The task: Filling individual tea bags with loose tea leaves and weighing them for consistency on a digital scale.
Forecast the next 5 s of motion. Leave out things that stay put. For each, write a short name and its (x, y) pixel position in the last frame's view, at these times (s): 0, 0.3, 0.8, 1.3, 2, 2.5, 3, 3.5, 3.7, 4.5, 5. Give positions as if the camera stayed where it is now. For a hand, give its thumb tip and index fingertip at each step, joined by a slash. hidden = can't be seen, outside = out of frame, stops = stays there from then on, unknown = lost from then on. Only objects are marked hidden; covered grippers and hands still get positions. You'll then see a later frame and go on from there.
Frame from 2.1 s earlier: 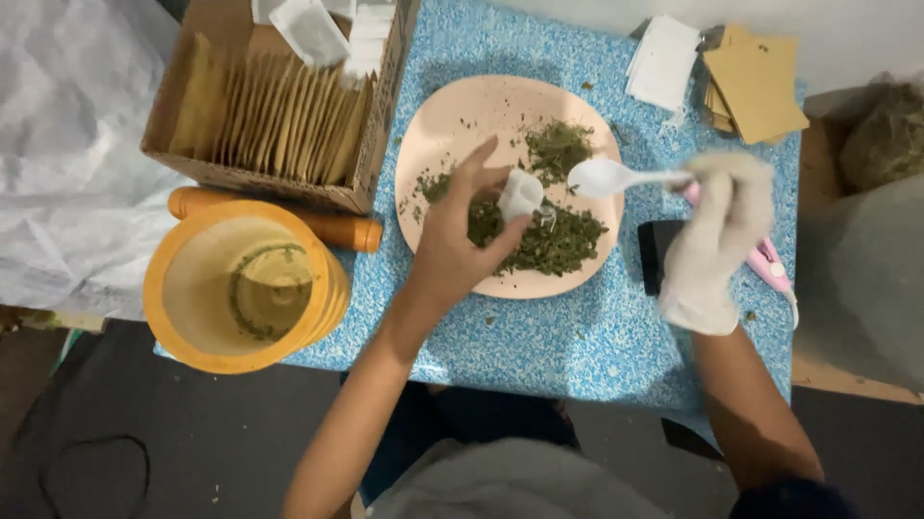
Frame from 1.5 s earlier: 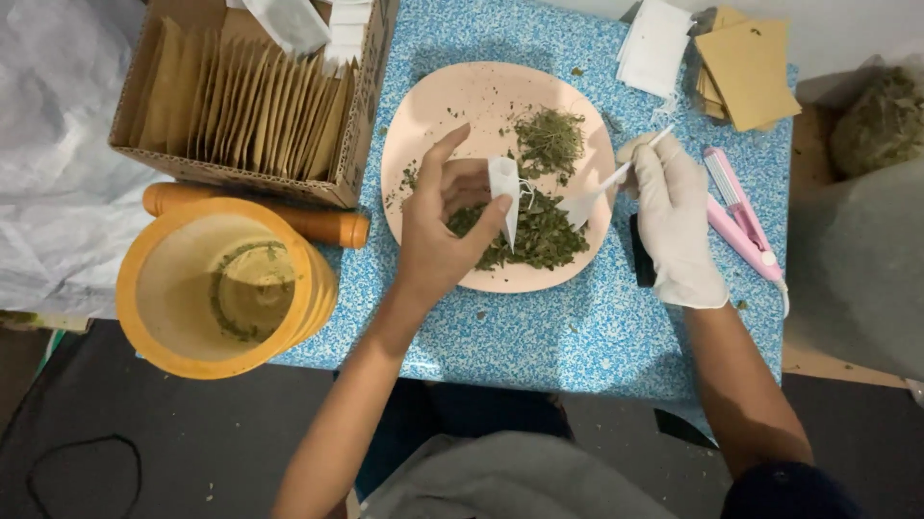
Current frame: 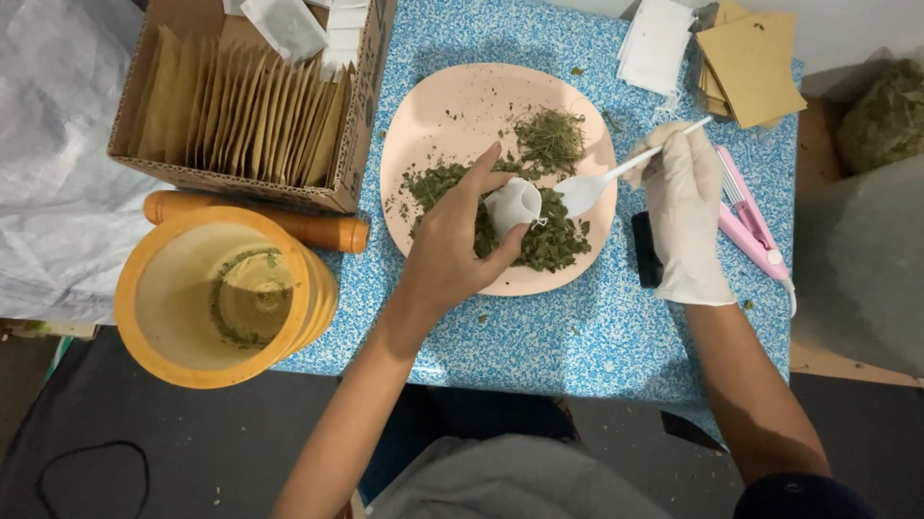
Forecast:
white plastic spoon: (612, 174) (627, 174) (614, 189) (614, 211) (636, 183) (602, 173) (600, 173) (601, 177) (603, 177) (601, 177) (614, 175)
left hand: (523, 228)/(498, 146) (524, 232)/(498, 146) (530, 236)/(504, 152) (528, 234)/(504, 151) (499, 207)/(450, 130) (522, 239)/(492, 154) (519, 238)/(492, 158) (522, 239)/(494, 157) stops
right hand: (683, 131)/(650, 145) (707, 138)/(670, 145) (697, 166)/(659, 165) (685, 227)/(655, 213) (722, 182)/(687, 172) (653, 145)/(629, 151) (650, 145)/(623, 152) (654, 145)/(626, 154) (663, 139)/(631, 156) (665, 138)/(634, 153) (701, 149)/(660, 154)

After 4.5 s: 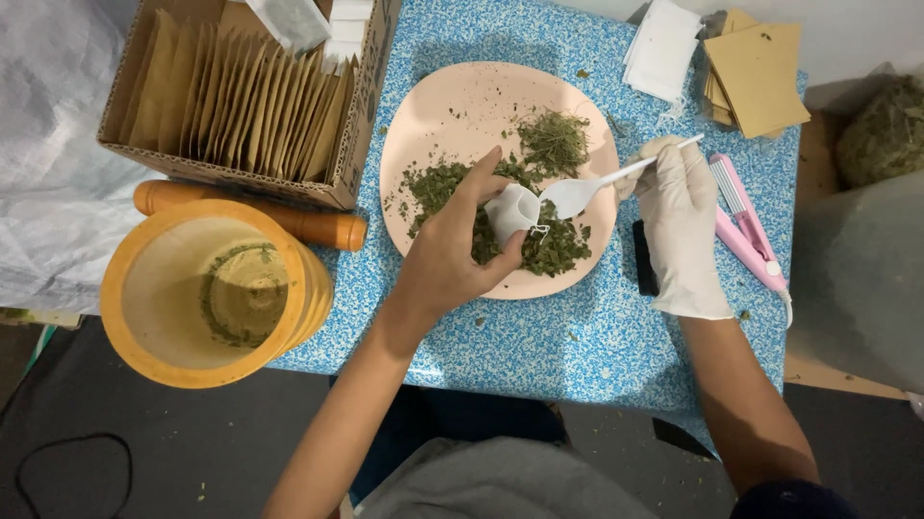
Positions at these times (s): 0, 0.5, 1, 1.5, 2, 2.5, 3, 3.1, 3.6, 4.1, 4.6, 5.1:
white plastic spoon: (605, 180) (619, 179) (600, 212) (644, 173) (596, 191) (599, 182) (606, 178) (606, 178) (604, 181) (602, 182) (614, 171) (610, 194)
left hand: (520, 236)/(497, 151) (523, 235)/(500, 149) (522, 235)/(497, 149) (514, 232)/(488, 150) stops
right hand: (672, 144)/(640, 158) (709, 156)/(668, 160) (677, 233)/(642, 229) (707, 144)/(671, 155) (639, 150)/(615, 172) (652, 145)/(626, 159) (662, 141)/(639, 154) (661, 143)/(638, 154) (657, 143)/(636, 158) (655, 144)/(632, 158) (685, 139)/(656, 146) (688, 183)/(653, 180)

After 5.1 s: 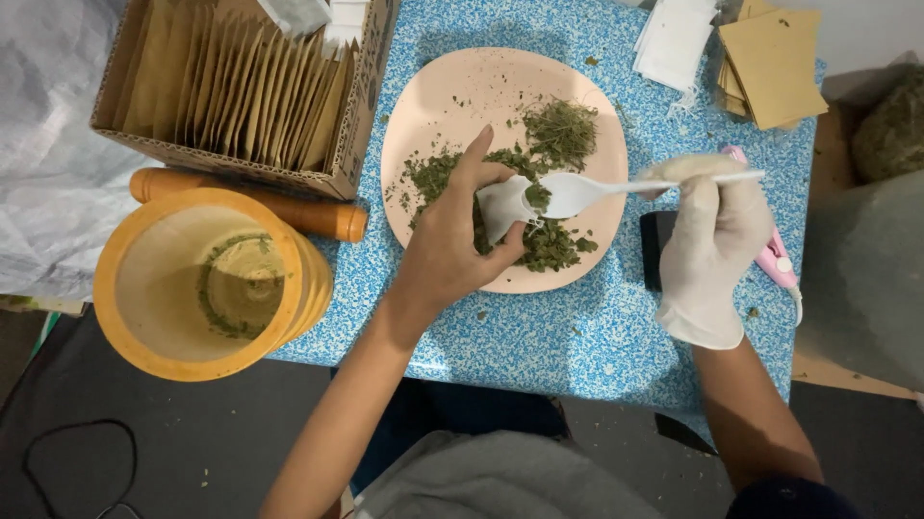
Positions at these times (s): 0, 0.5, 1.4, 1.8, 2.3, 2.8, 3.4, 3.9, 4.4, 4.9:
white plastic spoon: (618, 187) (608, 212) (599, 196) (605, 190) (596, 187) (615, 178) (641, 174) (640, 184) (630, 199) (644, 194)
left hand: (523, 227)/(487, 134) (525, 230)/(490, 136) (510, 201)/(444, 109) (522, 215)/(467, 119) (523, 218)/(474, 122) (525, 223)/(473, 123) (531, 227)/(477, 128) (531, 227)/(478, 133) (532, 229)/(482, 134) (528, 222)/(474, 122)
right hand: (701, 177)/(663, 172) (682, 237)/(654, 224) (642, 156)/(618, 170) (654, 144)/(629, 164) (643, 146)/(617, 165) (672, 138)/(643, 153) (722, 149)/(686, 150) (722, 178)/(689, 170) (716, 210)/(686, 198) (735, 215)/(702, 201)

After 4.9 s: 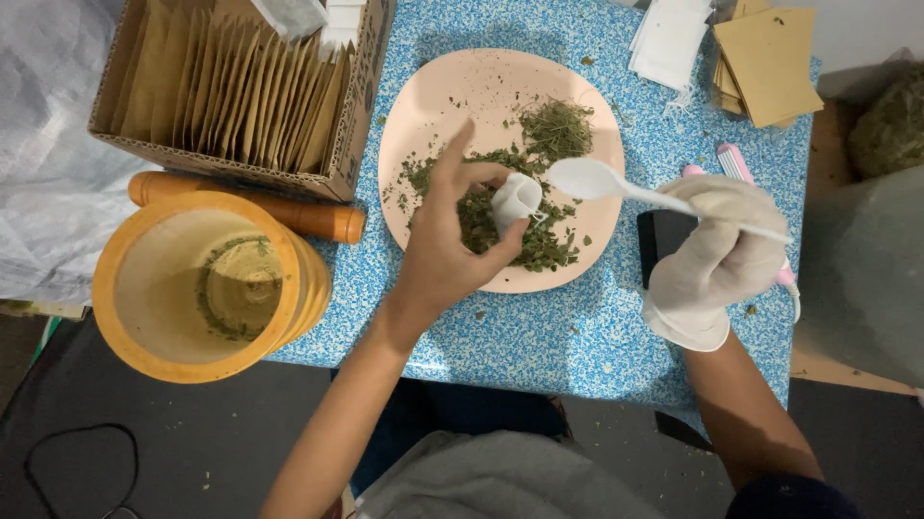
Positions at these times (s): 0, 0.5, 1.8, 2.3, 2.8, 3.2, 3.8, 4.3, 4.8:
white plastic spoon: (640, 193) (634, 164) (615, 165) (619, 177) (602, 216) (633, 159) (587, 167) (557, 208) (557, 208)
white drawstring tea bag: (515, 202) (471, 197) (514, 210) (510, 209) (507, 207) (494, 193) (468, 190) (522, 275) (556, 287)
left hand: (525, 222)/(470, 123) (456, 175)/(434, 113) (525, 229)/(490, 136) (525, 230)/(488, 136) (524, 228)/(486, 134) (499, 198)/(440, 115) (443, 168)/(454, 131) (503, 265)/(515, 208) (553, 318)/(548, 291)
right hand: (730, 213)/(697, 200) (710, 159)/(678, 161) (690, 131)/(659, 144) (711, 163)/(671, 163) (658, 254)/(628, 240) (707, 168)/(680, 166) (626, 192)/(608, 197) (556, 340)/(570, 306) (536, 311)/(537, 307)

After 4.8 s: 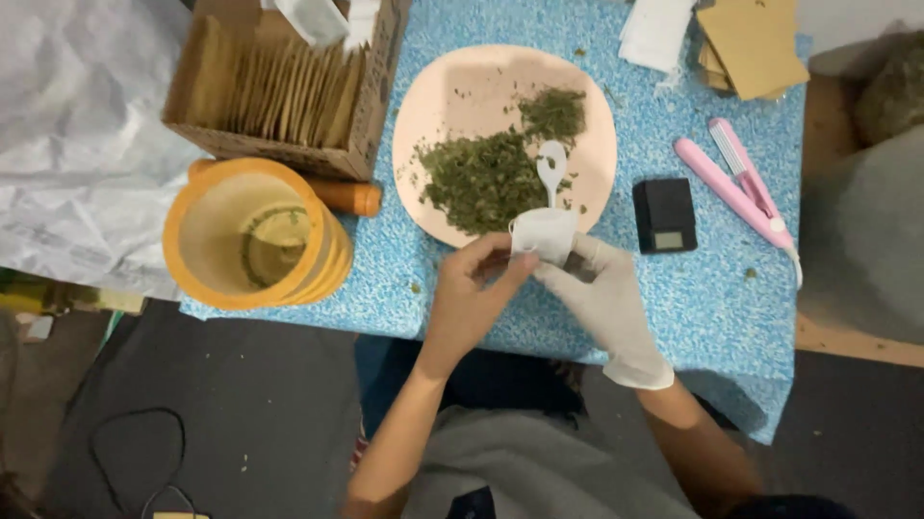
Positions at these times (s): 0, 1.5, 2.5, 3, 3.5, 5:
white drawstring tea bag: (544, 235) (562, 235) (695, 178) (682, 189) (681, 189) (673, 192)
left hand: (541, 260)/(538, 240) (580, 237)/(578, 215) (691, 153)/(691, 157) (664, 177)/(674, 165) (665, 169)/(673, 170) (652, 160)/(635, 151)
right hand: (527, 258)/(529, 257) (576, 269)/(580, 216) (713, 140)/(713, 138) (704, 157)/(699, 141) (686, 163)/(684, 138) (703, 141)/(699, 129)

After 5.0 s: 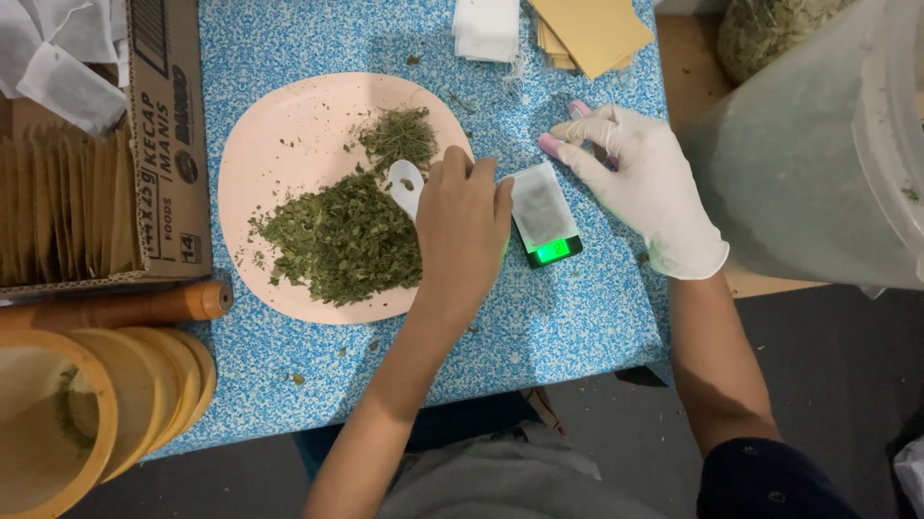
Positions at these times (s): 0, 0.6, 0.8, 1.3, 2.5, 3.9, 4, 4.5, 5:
white drawstring tea bag: (540, 205) (540, 205) (540, 205) (540, 205) outside (3, 12) (17, 11) (46, 13) hidden
left hand: (508, 178)/(491, 169) (510, 179)/(490, 168) (511, 179)/(491, 169) (517, 182)/(491, 181) outside outside/(3, 37) outside/(16, 40) outside unknown
right hand: (550, 150)/(544, 136) (552, 156)/(544, 138) (553, 153)/(544, 137) (550, 158)/(546, 141) outside (34, 21)/outside (43, 17)/outside outside outside

